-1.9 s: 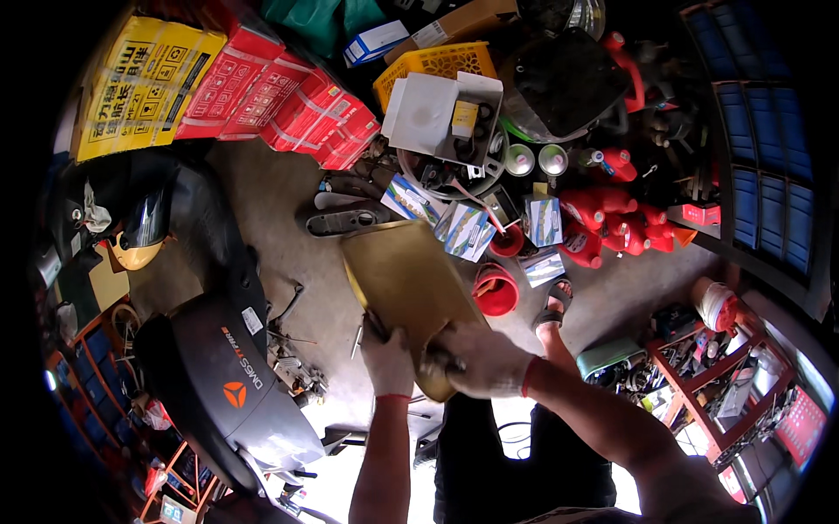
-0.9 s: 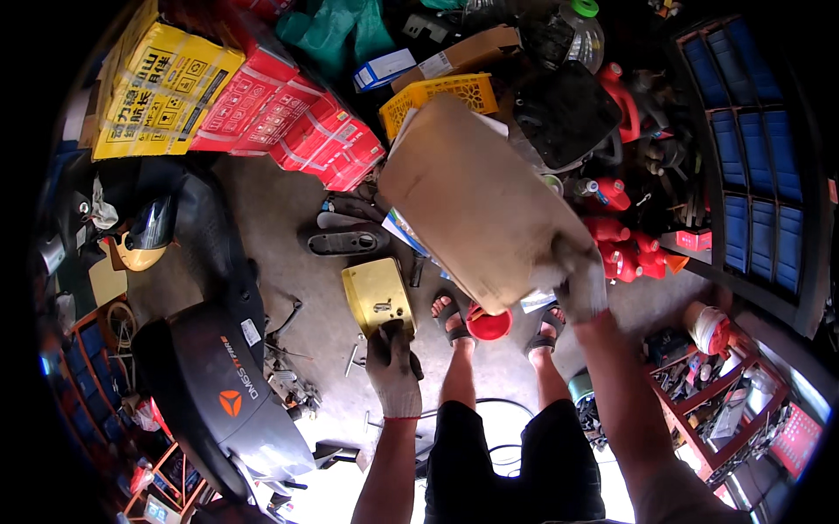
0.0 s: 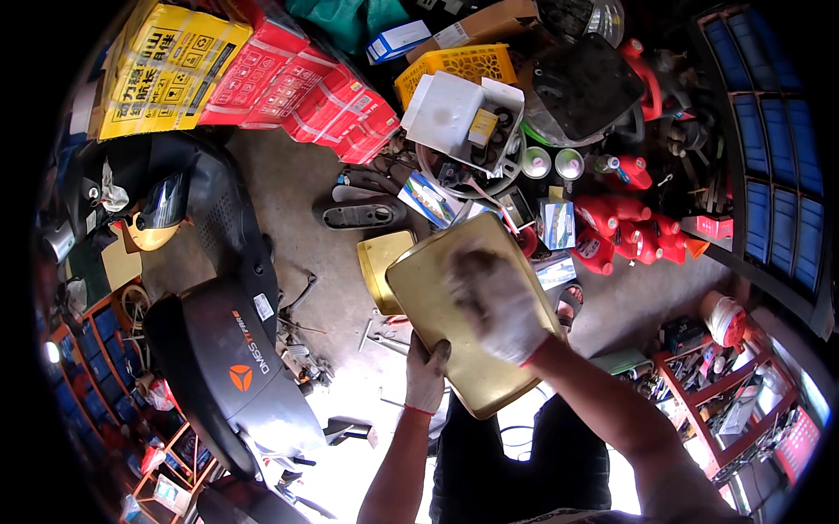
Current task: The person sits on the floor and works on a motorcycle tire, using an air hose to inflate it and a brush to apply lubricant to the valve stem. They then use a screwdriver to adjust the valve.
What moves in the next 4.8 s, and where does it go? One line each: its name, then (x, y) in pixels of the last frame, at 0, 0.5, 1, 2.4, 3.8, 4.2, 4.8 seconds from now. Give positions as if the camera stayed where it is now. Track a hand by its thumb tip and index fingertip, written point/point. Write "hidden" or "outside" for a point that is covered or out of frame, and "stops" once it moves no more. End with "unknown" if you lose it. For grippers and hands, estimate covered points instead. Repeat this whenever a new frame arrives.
large gold metal tray: (469, 317) (499, 328) (484, 332) (480, 342) (439, 316) (487, 354) (521, 382)
dirty white rag: (469, 278) (430, 289) (473, 304) (414, 284) (492, 310) (449, 268) (486, 297)
left hand: (449, 342)/(434, 319) (460, 355)/(453, 330) (455, 358)/(446, 330) (458, 369)/(441, 338) (420, 340)/(417, 329) (452, 363)/(453, 349) (468, 386)/(473, 370)
right hand: (467, 299)/(464, 266) (431, 300)/(419, 283) (472, 314)/(470, 286) (426, 311)/(409, 294) (490, 329)/(484, 313) (462, 271)/(452, 254) (489, 313)/(481, 300)

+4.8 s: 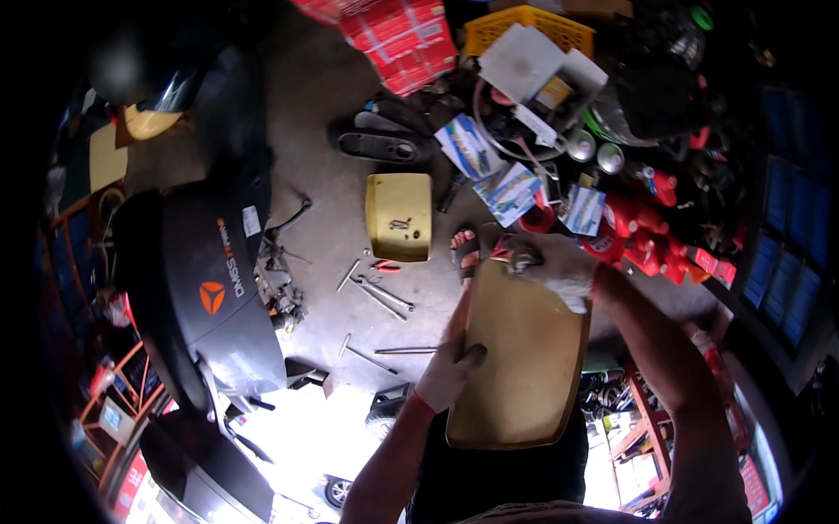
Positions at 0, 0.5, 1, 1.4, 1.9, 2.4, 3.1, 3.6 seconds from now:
large gold metal tray: (519, 356) (536, 358) (560, 356) (595, 276) (514, 269) (436, 302) stops
dirty white rag: (523, 258) (530, 270) (596, 267) (639, 266) (546, 305) (492, 394) (490, 386) (490, 332)
left hand: (483, 349)/(486, 333) (491, 351)/(498, 339) (496, 388)/(501, 365) (497, 430)/(496, 410) (465, 443)/(471, 433) (431, 451)/(435, 443) (460, 444)/(458, 433) (476, 433)/(475, 423)
right hand: (523, 275)/(515, 260) (526, 272)/(527, 266) (515, 289)/(513, 280) (595, 227)/(585, 212) (528, 285)/(528, 270) (468, 378)/(468, 374) (465, 374)/(470, 368) (466, 323)/(471, 316)

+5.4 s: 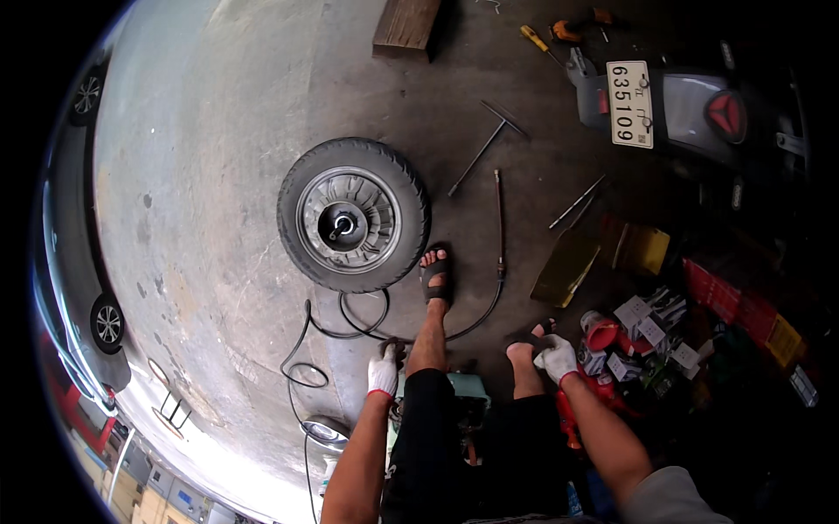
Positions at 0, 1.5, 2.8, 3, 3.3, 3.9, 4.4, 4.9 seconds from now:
dirty white rag: (541, 358) hidden (498, 94) (519, 110) hidden hidden hidden hidden
low wooden stool: (408, 26) (408, 26) (435, 89) (461, 123) (486, 174) (482, 291) hidden hidden
right hand: (542, 347)/(537, 345) (563, 206)/(562, 211) (469, 87)/(473, 80) (507, 109)/(500, 97) (523, 138)/(519, 136) (508, 263)/(509, 259) (531, 283)/(533, 285) (446, 300)/(443, 295)

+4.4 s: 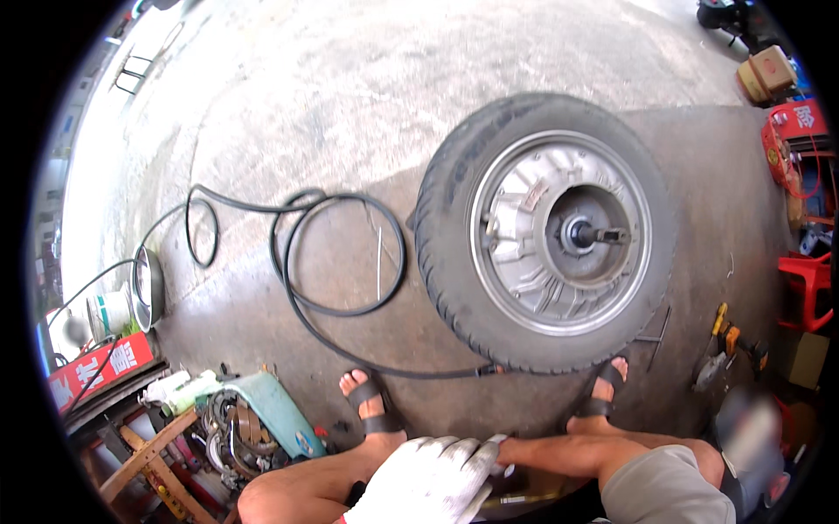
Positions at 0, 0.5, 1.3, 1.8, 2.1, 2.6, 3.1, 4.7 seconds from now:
left hand: (481, 489)/(487, 451) (518, 514)/(516, 503) (207, 481)/(202, 471) (186, 511)/(180, 508) (184, 502)/(182, 498) stops
right hand: (502, 468)/(497, 468) (426, 396)/(425, 385) (477, 370)/(481, 352) (483, 385)/(486, 365) (512, 383)/(511, 367) (566, 323)/(563, 312) (568, 325)/(564, 313) (704, 316)/(701, 312)

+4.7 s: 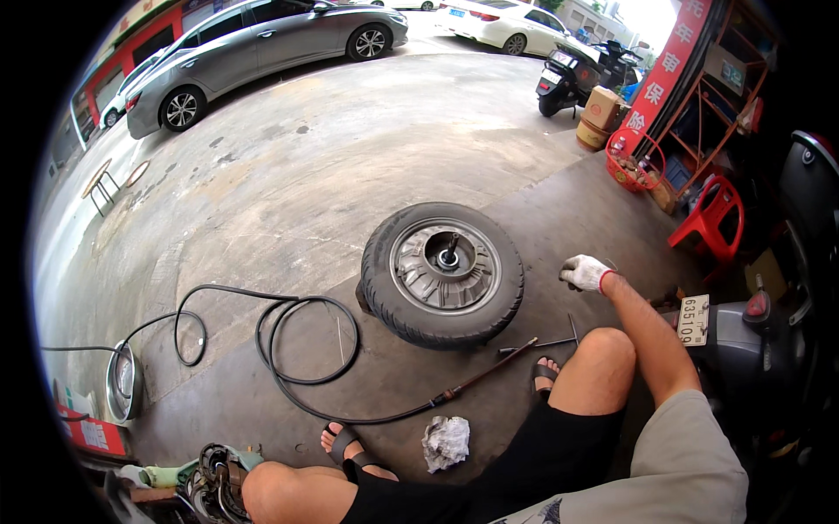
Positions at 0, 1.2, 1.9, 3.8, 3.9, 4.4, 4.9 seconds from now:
orange and black impact wrench: hidden (654, 314) (666, 328) (568, 288) (564, 292) (567, 283) (567, 283)
right hand: (563, 275)/(564, 279) (668, 290)/(680, 292) (681, 299)/(692, 298) (567, 259)/(560, 256) (563, 269)/(558, 266) (482, 393)/(490, 394) (455, 385)/(456, 393)

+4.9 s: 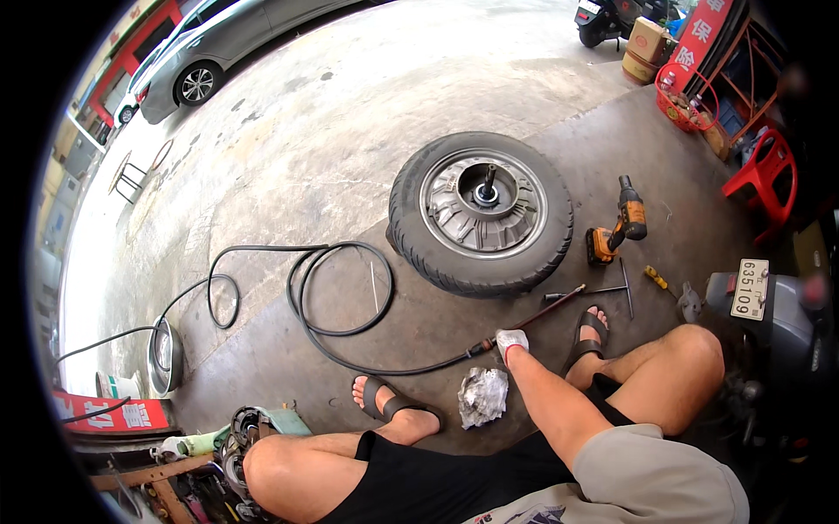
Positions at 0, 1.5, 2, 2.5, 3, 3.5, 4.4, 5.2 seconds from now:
black air hose: (321, 249) (349, 258) (348, 256) (338, 252) (346, 257) (348, 272) (304, 289) (402, 310)
copper air wand with brass tip: (541, 312) (369, 304) (301, 262) (396, 243) (426, 299) (454, 319) (450, 214) (354, 183)
silver pneumatic tool: hidden (305, 221) (286, 217) (387, 307) (403, 359) (424, 389) (431, 365) (514, 206)
left hand: (135, 487)/(124, 480) (324, 236)/(327, 245) (300, 222)/(305, 236) (387, 329)/(378, 317) (404, 380)/(397, 358) (429, 404)/(422, 388) (444, 306)/(441, 304) (359, 264)/(378, 262)
right hand: (498, 331)/(498, 340) (407, 339)/(397, 322) (408, 335)/(410, 332) (442, 310)/(445, 296) (441, 370)/(442, 354) (455, 400)/(465, 385) (418, 389)/(406, 381) (514, 219)/(522, 200)

